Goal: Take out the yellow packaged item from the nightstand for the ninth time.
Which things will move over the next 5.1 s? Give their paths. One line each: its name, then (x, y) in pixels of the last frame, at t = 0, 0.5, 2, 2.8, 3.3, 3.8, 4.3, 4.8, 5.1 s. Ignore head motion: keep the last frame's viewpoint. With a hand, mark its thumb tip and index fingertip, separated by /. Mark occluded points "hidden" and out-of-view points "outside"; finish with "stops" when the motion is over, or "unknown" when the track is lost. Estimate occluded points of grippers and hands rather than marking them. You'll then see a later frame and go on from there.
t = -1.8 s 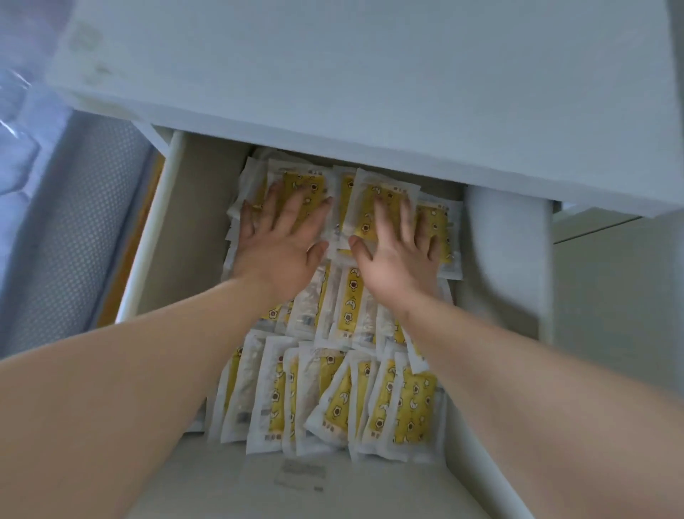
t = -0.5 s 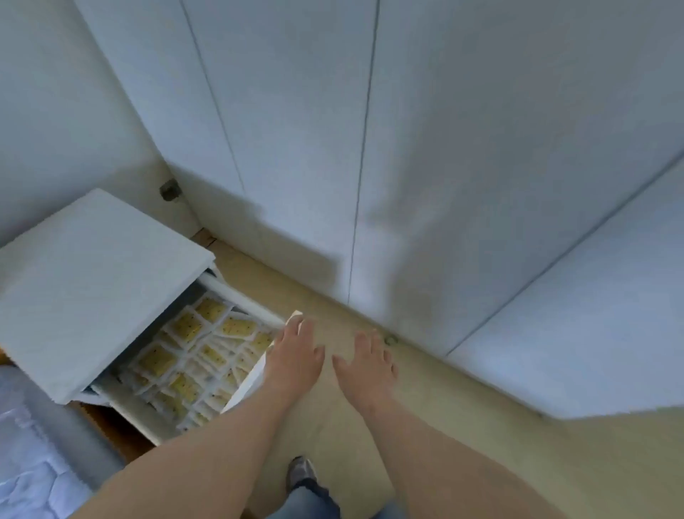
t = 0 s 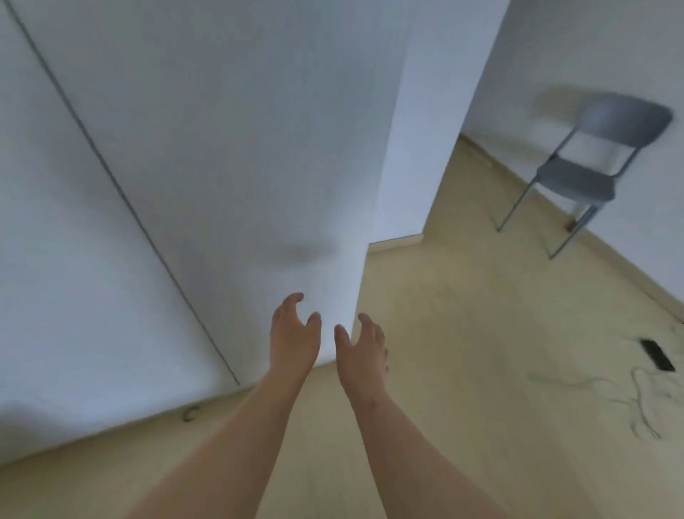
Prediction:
left hand: (319, 309)/(306, 288) (632, 278)/(622, 263) outside unknown
right hand: (346, 323)/(366, 309) outside outside unknown

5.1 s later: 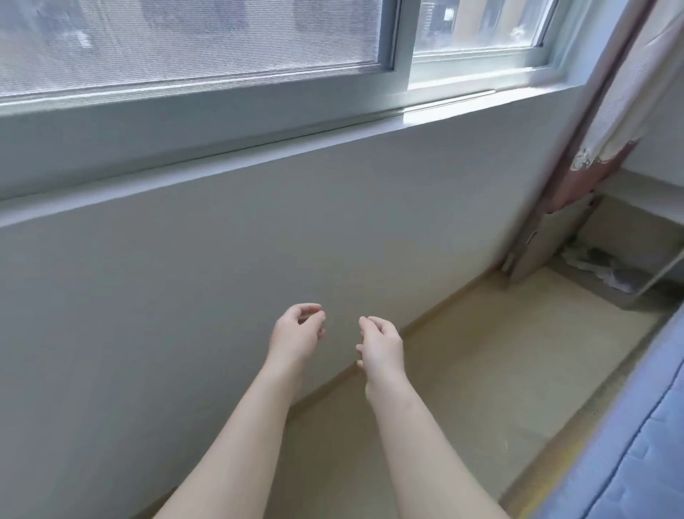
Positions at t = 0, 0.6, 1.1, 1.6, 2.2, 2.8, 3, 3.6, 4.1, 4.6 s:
left hand: (320, 314)/(323, 307) (493, 201)/(498, 198) (616, 193)/(622, 190) (647, 187)/(650, 187) (650, 203)/(649, 204) (585, 263)/(591, 259) (583, 269)/(588, 260) (588, 277)/(591, 264) (578, 280)/(586, 269) (572, 276)/(580, 271)
right hand: (362, 319)/(363, 316) (517, 219)/(520, 221) (645, 211)/(644, 215) (675, 199)/(675, 204) (671, 213)/(669, 217) (611, 275)/(614, 274) (608, 277)/(615, 274) (593, 278)/(606, 270) (590, 283)/(596, 273) (592, 284)/(594, 269)

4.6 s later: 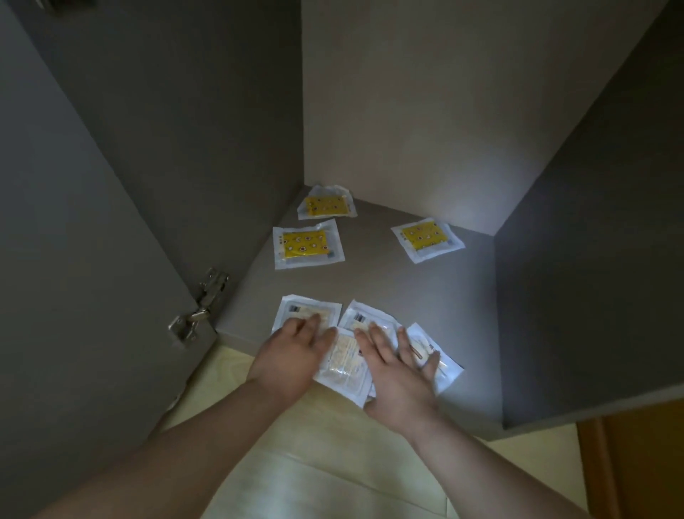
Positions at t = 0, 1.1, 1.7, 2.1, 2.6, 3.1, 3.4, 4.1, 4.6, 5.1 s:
bunch of yellow-and-white packets: (353, 351) (307, 337) (344, 352) (324, 362) (314, 316) (303, 298) (298, 297) stops
yellow packet with white border: (426, 238) (426, 238) (426, 238) (426, 238) (426, 238) (426, 238) (424, 237) (370, 247) hidden hidden
yellow packet with white border: (307, 244) (307, 244) (307, 244) (307, 244) (307, 244) (307, 244) (307, 244) (307, 244) (305, 242) (322, 247)
left hand: (297, 389)/(321, 342) (300, 344)/(302, 341) (292, 321)/(336, 336) (327, 365)/(321, 339) (312, 315)/(302, 305) (299, 292)/(289, 284) (294, 291)/(286, 285) (286, 291)/(282, 284) (285, 291)/(282, 284) (281, 294)/(278, 287)
right hand: (368, 393)/(359, 322) (395, 342)/(398, 351) (375, 341)/(368, 338) (351, 347)/(347, 346) (360, 318)/(377, 297) (380, 281)/(393, 262) (376, 253)/(405, 231) (337, 240)/(347, 230) (297, 235)/(320, 204) (306, 241)/(330, 224)

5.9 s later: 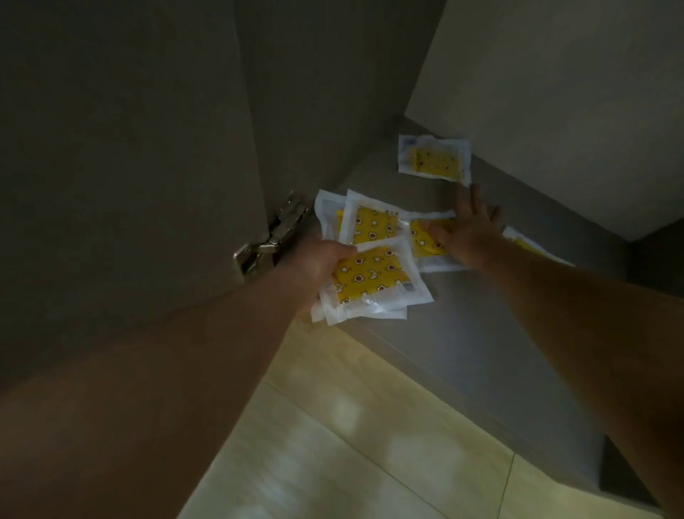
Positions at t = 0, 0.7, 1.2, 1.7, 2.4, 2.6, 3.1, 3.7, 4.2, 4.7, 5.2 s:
bunch of yellow-and-white packets: (370, 259) (369, 259) (367, 259) (371, 273) (416, 348) (426, 355) (406, 344) (386, 336) (402, 388) (423, 432) (425, 436)
yellow packet with white border: (529, 246) (529, 246) (557, 265) (661, 412) outside outside hidden hidden hidden hidden hidden
yellow packet with white border: (436, 240) (443, 234) (450, 270) (447, 342) (491, 426) (473, 460) (452, 436) (421, 426) (422, 472) outside outside
yellow packet with white border: (435, 161) (446, 165) (454, 198) (470, 255) (478, 297) (478, 297) (478, 297) (457, 320) (572, 479) stops
left hand: (360, 249)/(353, 242) (357, 247)/(352, 238) (358, 248)/(353, 240) (365, 260)/(350, 259) (415, 351)/(405, 324) (436, 365)/(420, 330) (411, 356)/(397, 322) (390, 326)/(370, 311) (399, 360)/(385, 346) (418, 378)/(405, 390) (349, 266)/(363, 281)
right hand: (422, 219)/(459, 180) (422, 213)/(449, 193) (432, 253)/(460, 219) (448, 308)/(456, 277) (494, 347)/(517, 321) (458, 352)/(487, 322) (477, 349)/(462, 332) (431, 345)/(444, 313) (451, 379)/(458, 406) (416, 409)/(387, 407) (439, 421)/(428, 415)

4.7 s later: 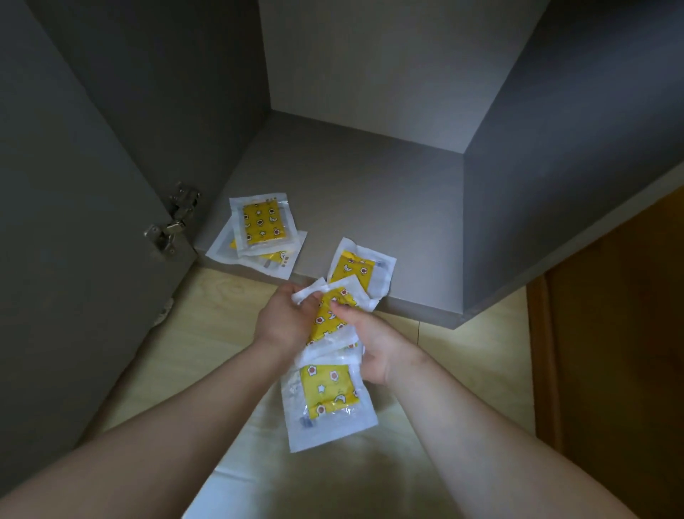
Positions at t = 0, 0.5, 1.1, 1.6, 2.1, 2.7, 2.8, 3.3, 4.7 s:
bunch of yellow-and-white packets: (333, 319) (340, 325) (329, 320) (336, 321) (328, 326) (308, 332) (301, 329) (297, 340) (257, 363)
yellow packet with white border: (328, 398) (351, 398) (342, 393) (339, 408) (310, 416) (324, 459) (324, 459) (324, 459) (338, 424)
yellow packet with white border: (360, 270) (360, 270) (360, 270) (360, 270) (360, 270) (370, 281) (370, 282) (327, 321) hidden
left hand: (317, 283)/(311, 295) (246, 225)/(263, 234) (286, 318)/(299, 309) (298, 337)/(295, 324) (306, 310)/(297, 306) (300, 329)/(296, 310) (291, 324)/(286, 307) (286, 334)/(287, 314) (257, 350)/(250, 326)
right hand: (322, 304)/(308, 315) (344, 309)/(341, 312) (346, 299)/(345, 305) (354, 291)/(342, 301) (332, 310)/(331, 311) (387, 306)/(375, 313) (392, 305)/(388, 303) (362, 320)/(363, 328) (344, 392)/(356, 372)

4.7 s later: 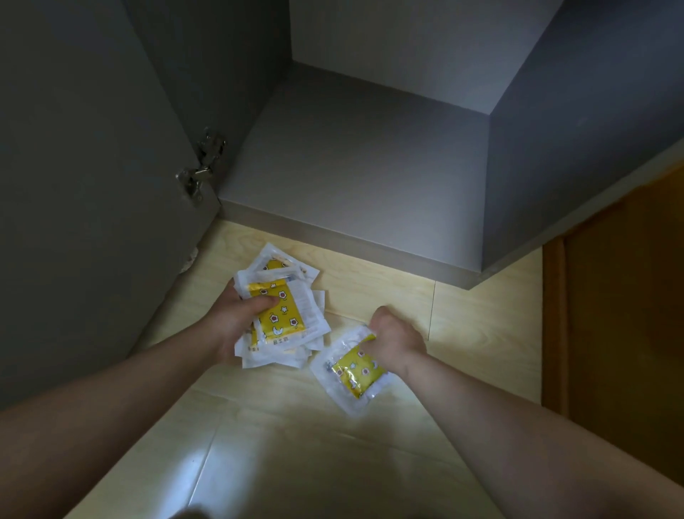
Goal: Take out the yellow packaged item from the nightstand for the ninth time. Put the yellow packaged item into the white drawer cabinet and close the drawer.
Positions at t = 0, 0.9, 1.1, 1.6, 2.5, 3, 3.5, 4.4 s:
bunch of yellow-and-white packets: (280, 310) (333, 306) (333, 306) (323, 291) hidden hidden hidden hidden
yellow packet with white border: (357, 369) (338, 302) hidden hidden hidden hidden hidden hidden
gray nightstand door: (91, 193) (91, 193) (91, 193) (91, 193) (91, 193) outside outside outside
left hand: (281, 298)/(274, 277) (342, 269)/(359, 283) (338, 291)/(334, 271) (311, 255)/(305, 257) unknown
right hand: (362, 343)/(373, 325) (346, 270)/(363, 279) (340, 270)/(371, 268) (317, 267)/(320, 265) unknown

